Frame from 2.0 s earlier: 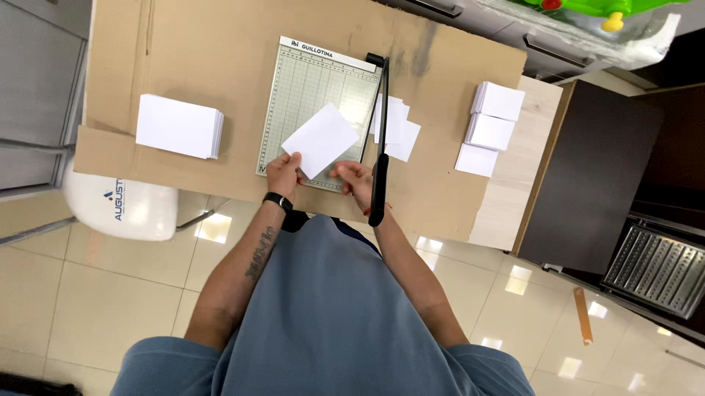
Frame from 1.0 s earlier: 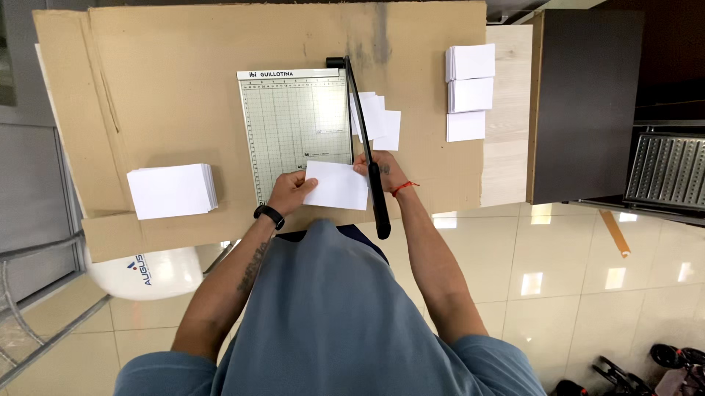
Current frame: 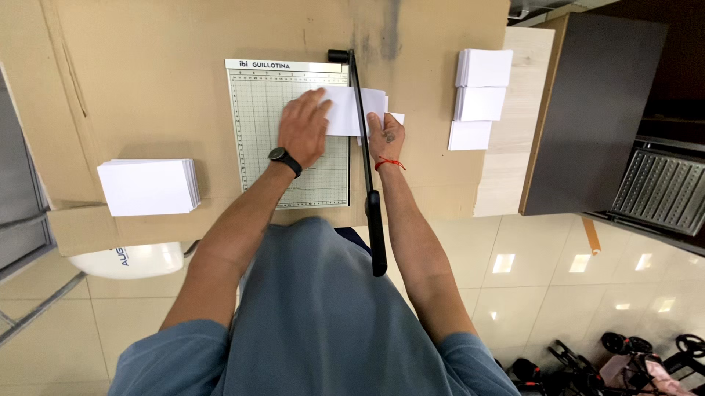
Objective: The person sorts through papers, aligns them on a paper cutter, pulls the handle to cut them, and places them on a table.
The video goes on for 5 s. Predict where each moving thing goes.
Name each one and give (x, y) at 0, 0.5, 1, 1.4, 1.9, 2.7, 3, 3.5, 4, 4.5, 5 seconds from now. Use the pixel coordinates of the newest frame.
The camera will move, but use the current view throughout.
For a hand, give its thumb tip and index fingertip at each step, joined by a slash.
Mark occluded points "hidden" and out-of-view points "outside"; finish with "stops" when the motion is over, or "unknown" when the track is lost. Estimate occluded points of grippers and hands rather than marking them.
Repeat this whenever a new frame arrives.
white paper sheet: (350, 112) (350, 110) (350, 111) (351, 109) (354, 109) (348, 112) (348, 109) (350, 153) (380, 119) stops
left hand: (324, 115)/(329, 101) (341, 125)/(341, 99) (340, 127)/(341, 101) (344, 127)/(346, 101) (347, 125)/(349, 99) (351, 129)/(350, 102) (352, 127)/(350, 100) (357, 170)/(360, 144) (363, 191)/(352, 165) (364, 192)/(355, 171) (356, 193)/(352, 171)
right hand: (374, 114)/(372, 124) (375, 112)/(374, 123) (374, 112)/(377, 120) (405, 153)/(387, 160) (356, 238)/(351, 233) (353, 265)/(357, 248) (351, 255)/(354, 238) (355, 156)/(357, 157) (393, 130)/(393, 136) (391, 194)/(392, 202) (384, 202)/(385, 205)

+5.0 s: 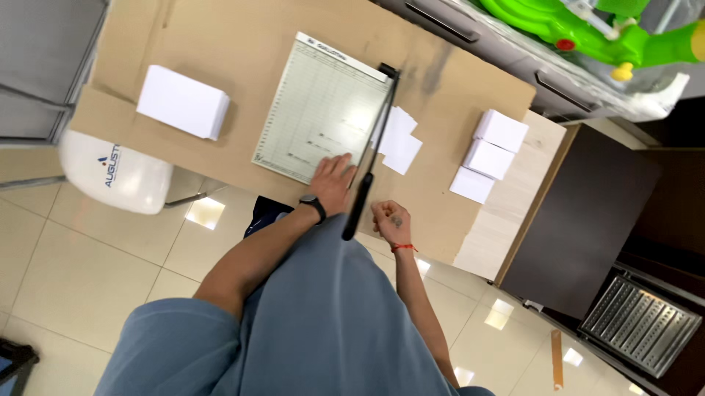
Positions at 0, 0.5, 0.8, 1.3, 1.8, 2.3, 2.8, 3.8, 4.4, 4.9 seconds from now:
white paper sheet: hidden hidden hidden hidden hidden (134, 93) (129, 91) (140, 94) (138, 94) (148, 95)
left hand: (351, 189)/(356, 167) (268, 183)/(276, 168) (151, 147)/(146, 123) (119, 130)/(101, 100) (123, 126)/(106, 100) (117, 121)/(103, 105) (112, 113)/(99, 101) (135, 116)/(136, 112) (131, 114)/(135, 111) (117, 116)/(111, 116)
right hand: (373, 206)/(373, 211) (273, 180)/(276, 187) (182, 138)/(190, 141) (155, 128)/(147, 101) (155, 128)/(150, 99) (147, 128)/(145, 96) (140, 126)/(140, 96) (144, 119)/(149, 90) (145, 124)/(152, 90) (154, 123)/(157, 91)

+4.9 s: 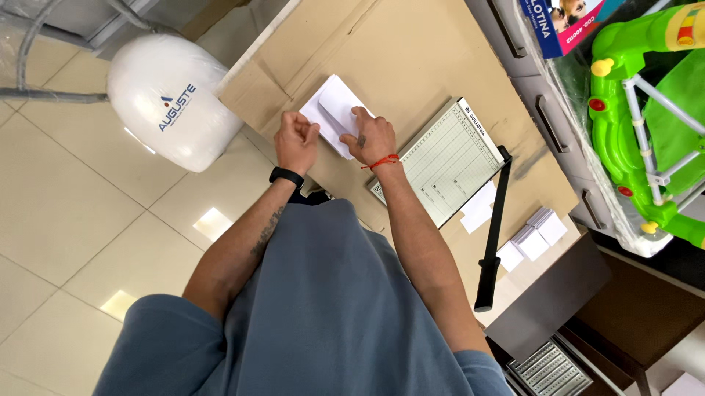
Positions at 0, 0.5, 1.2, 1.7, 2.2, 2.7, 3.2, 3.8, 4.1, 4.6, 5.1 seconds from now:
black paper cutter blade arm: (492, 236) (492, 236) (492, 236) (492, 236) (492, 236) (492, 236) (492, 236) (492, 236) (492, 236) (496, 246) (468, 230)
white paper sheet: (344, 110) (344, 113) (400, 143) (441, 201) (463, 219) (488, 200) (502, 201) stops
left hand: (316, 124)/(309, 121) (319, 110)/(320, 117) (366, 132)/(367, 134) (416, 189)/(415, 191) (446, 219)/(445, 219) (477, 197)/(479, 193) (494, 207)/(503, 194) stops
right hand: (338, 138)/(353, 109) (336, 144)/(353, 113) (404, 178)/(400, 178) (447, 229)/(443, 227) (465, 237)/(464, 238) (491, 221)/(489, 219) (504, 220)/(500, 221) (510, 232)/(500, 232) (522, 280)/(491, 267) (475, 293)/(466, 275) (430, 275)/(426, 263)

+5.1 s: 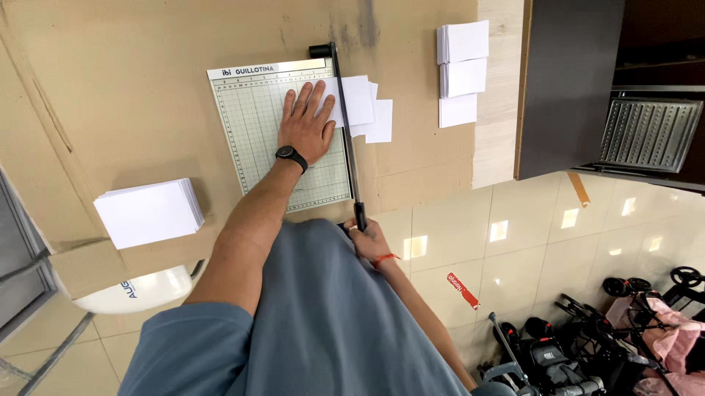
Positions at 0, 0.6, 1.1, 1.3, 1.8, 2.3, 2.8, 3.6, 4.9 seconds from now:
black paper cutter blade arm: (350, 156) (374, 168) (350, 166) stops
white paper sheet: (333, 103) (331, 105) (337, 124) (339, 131) (354, 115) hidden hidden hidden hidden
bunch of cut white paper pieces: (373, 116) (373, 116) (373, 116) (373, 116) (373, 116) (361, 110) (423, 172) (428, 207) (354, 253)
left hand: (335, 120)/(332, 97) (336, 122)/(334, 97) (344, 138)/(340, 115) (353, 147)/(350, 123) (372, 179)/(367, 157) (371, 121)/(347, 103) (420, 185)/(422, 164) (442, 198)/(435, 188) (360, 252)/(377, 245)
right hand: (353, 233)/(344, 224) (372, 274)/(372, 242) (351, 149)/(351, 142) (350, 141)/(350, 143) (367, 133)/(374, 136) (407, 197)/(408, 202) (425, 195)/(416, 199) (436, 205)/(433, 203) (360, 244)/(353, 239)

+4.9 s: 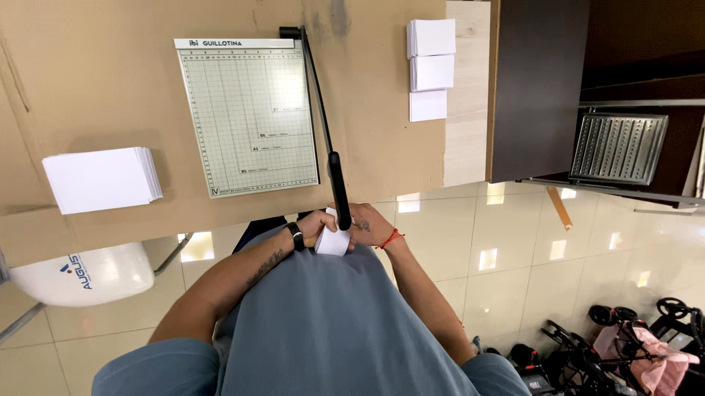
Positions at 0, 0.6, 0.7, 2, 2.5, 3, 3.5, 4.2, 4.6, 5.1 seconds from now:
bunch of cut white paper pieces: (333, 234) (313, 226) (316, 215) (273, 176) (275, 173) (275, 175) (302, 184) (402, 164) (412, 157) (408, 147)
left hand: (338, 231)/(355, 226) (327, 224)/(338, 216) (323, 218)/(332, 203) (259, 167)/(267, 162) (265, 170)/(271, 163) (267, 186)/(265, 158) (290, 180)/(296, 170) (386, 176)/(397, 164) (402, 165)/(414, 154) (398, 151)/(399, 146)
right hand: (338, 222)/(331, 217) (320, 209)/(316, 200) (321, 199)/(322, 195) (288, 161)/(276, 165) (289, 160)/(278, 163) (281, 191)/(275, 157) (320, 178)/(315, 184) (412, 172)/(406, 171) (419, 160)/(413, 162) (411, 156)/(411, 157)

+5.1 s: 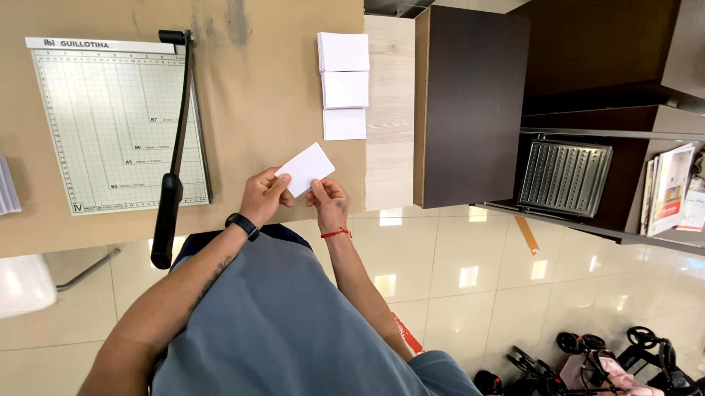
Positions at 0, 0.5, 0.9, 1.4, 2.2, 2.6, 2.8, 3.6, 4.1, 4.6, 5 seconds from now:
bunch of cut white paper pieces: (305, 169) (345, 138) (350, 125) stops
left hand: (287, 174)/(293, 168) (289, 184)/(286, 169) (284, 198)/(287, 189) (283, 203)/(286, 198) (220, 203)/(218, 213) (44, 223)/(35, 223) outside outside outside outside outside
right hand: (313, 179)/(314, 181) (348, 148)/(350, 152) (354, 136)/(354, 140) (355, 140)/(353, 141) (241, 208)/(240, 221) (76, 226)/(97, 242) outside outside outside outside outside

